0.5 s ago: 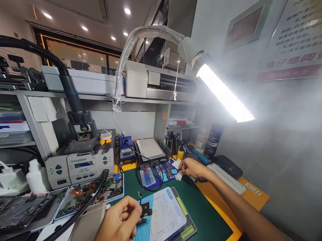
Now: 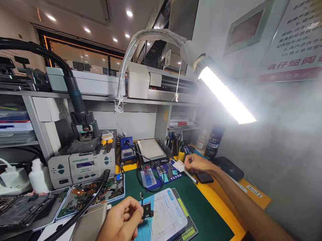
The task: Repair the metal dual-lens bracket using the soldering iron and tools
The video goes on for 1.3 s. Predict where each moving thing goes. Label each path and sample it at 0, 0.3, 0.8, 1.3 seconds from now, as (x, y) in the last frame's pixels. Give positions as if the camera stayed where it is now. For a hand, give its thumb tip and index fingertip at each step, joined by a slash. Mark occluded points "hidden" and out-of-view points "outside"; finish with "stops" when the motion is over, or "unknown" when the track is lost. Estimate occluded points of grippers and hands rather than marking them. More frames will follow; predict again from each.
right hand: (183, 169)/(182, 167) (182, 169)/(182, 168) (174, 168)/(176, 172) (148, 199)/(148, 202)

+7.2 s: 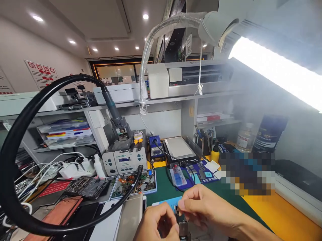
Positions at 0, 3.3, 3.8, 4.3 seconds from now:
right hand: (180, 210)/(187, 218) (182, 228)/(184, 220) (182, 227)/(184, 220) (182, 215)/(182, 217)

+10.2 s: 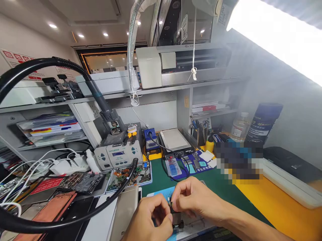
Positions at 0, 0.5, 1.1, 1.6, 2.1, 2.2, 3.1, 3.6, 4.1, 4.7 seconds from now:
small metal bracket with flex cable: (176, 219) (175, 216) (169, 199) (168, 196) (168, 196) (168, 197) (167, 200) stops
left hand: (170, 219)/(166, 222) (170, 210)/(166, 214) (164, 197)/(163, 206) (162, 196)/(163, 200) (165, 193)/(163, 198) (166, 192)/(163, 197) (162, 187)/(163, 194) (161, 187)/(161, 197) (160, 185)/(162, 196) (159, 187)/(159, 196)
right hand: (178, 208)/(174, 210) (175, 199)/(175, 203) (171, 197)/(168, 196) (172, 197)/(166, 195) (171, 196)/(165, 194) (170, 195)/(165, 194) (168, 197)/(165, 198) stops

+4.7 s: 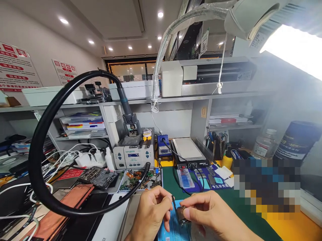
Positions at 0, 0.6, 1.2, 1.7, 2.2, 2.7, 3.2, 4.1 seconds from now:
small metal bracket with flex cable: (182, 214) (182, 215) (182, 216) (183, 214) (184, 216) (192, 212) (194, 214) (195, 215)
left hand: (173, 196)/(173, 206) (172, 198)/(172, 206) (173, 198)/(171, 208) (170, 193)/(174, 197) (175, 197)/(173, 208) (183, 211)/(183, 197) (179, 208)/(177, 206) (180, 211)/(182, 219)
right hand: (183, 211)/(180, 210) (182, 211)/(179, 210) (182, 212)/(179, 212) (183, 208)/(179, 209) (184, 212)/(181, 212) (191, 207)/(189, 208) (195, 210)/(193, 215) (194, 211)/(191, 215)

